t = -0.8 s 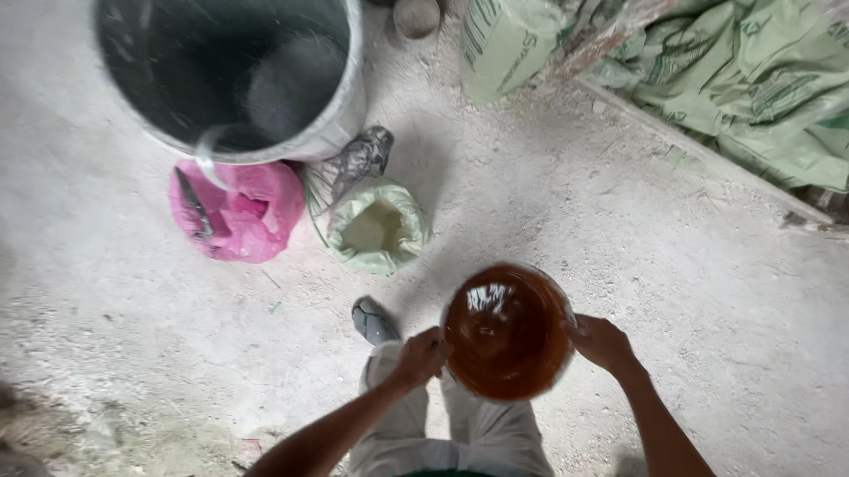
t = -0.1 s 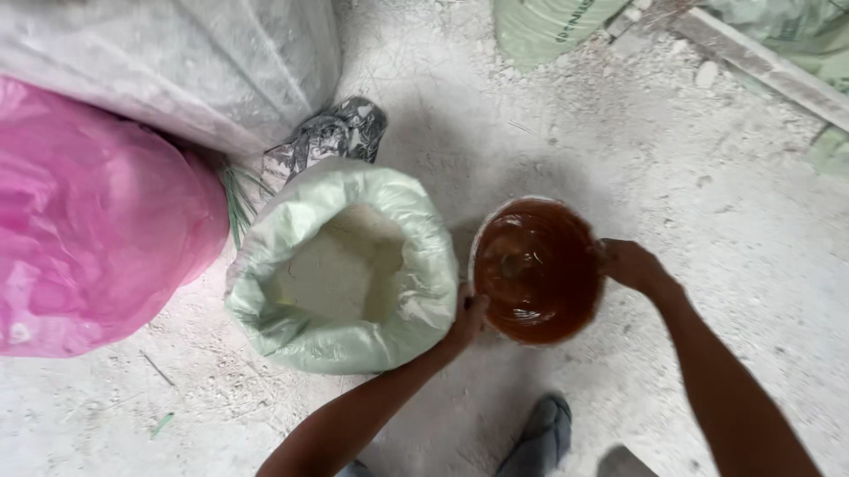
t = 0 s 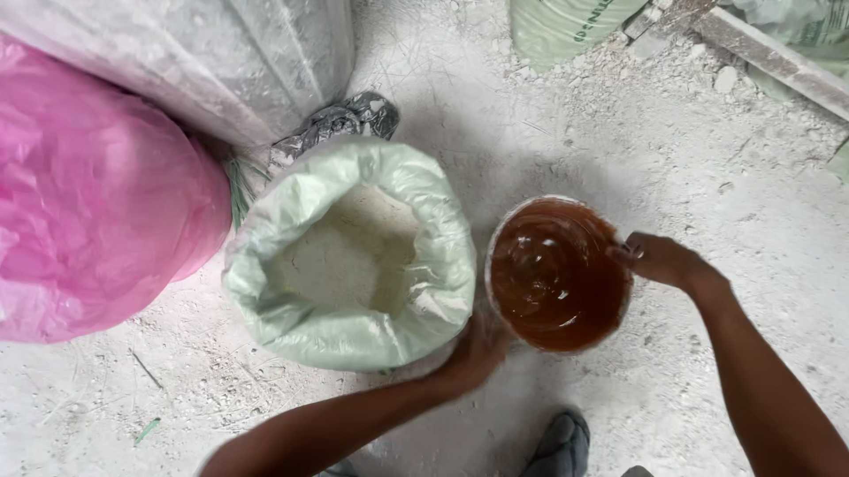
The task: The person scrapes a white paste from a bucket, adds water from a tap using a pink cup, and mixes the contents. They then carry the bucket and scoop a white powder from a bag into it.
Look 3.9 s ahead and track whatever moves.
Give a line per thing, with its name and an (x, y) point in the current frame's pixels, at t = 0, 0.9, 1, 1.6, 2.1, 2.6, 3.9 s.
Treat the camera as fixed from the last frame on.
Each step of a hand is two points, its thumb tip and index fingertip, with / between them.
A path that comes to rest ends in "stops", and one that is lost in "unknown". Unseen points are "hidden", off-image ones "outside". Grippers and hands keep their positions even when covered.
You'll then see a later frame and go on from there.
open green bag of white powder: (349, 256) (357, 200) (347, 187) (356, 199) (333, 210) (354, 224) (344, 233)
left hand: (517, 328)/(504, 308) (252, 184)/(242, 167) (244, 222)/(233, 202) (277, 208)/(311, 216) (228, 259)/(238, 246) (276, 276)/(312, 265) (277, 224)/(263, 205)
right hand: (594, 243)/(610, 242) (474, 103)/(497, 82) (486, 84)/(535, 47) (401, 148)/(409, 136) (448, 112)/(452, 95) (395, 83)/(394, 105) (334, 237)/(335, 229)

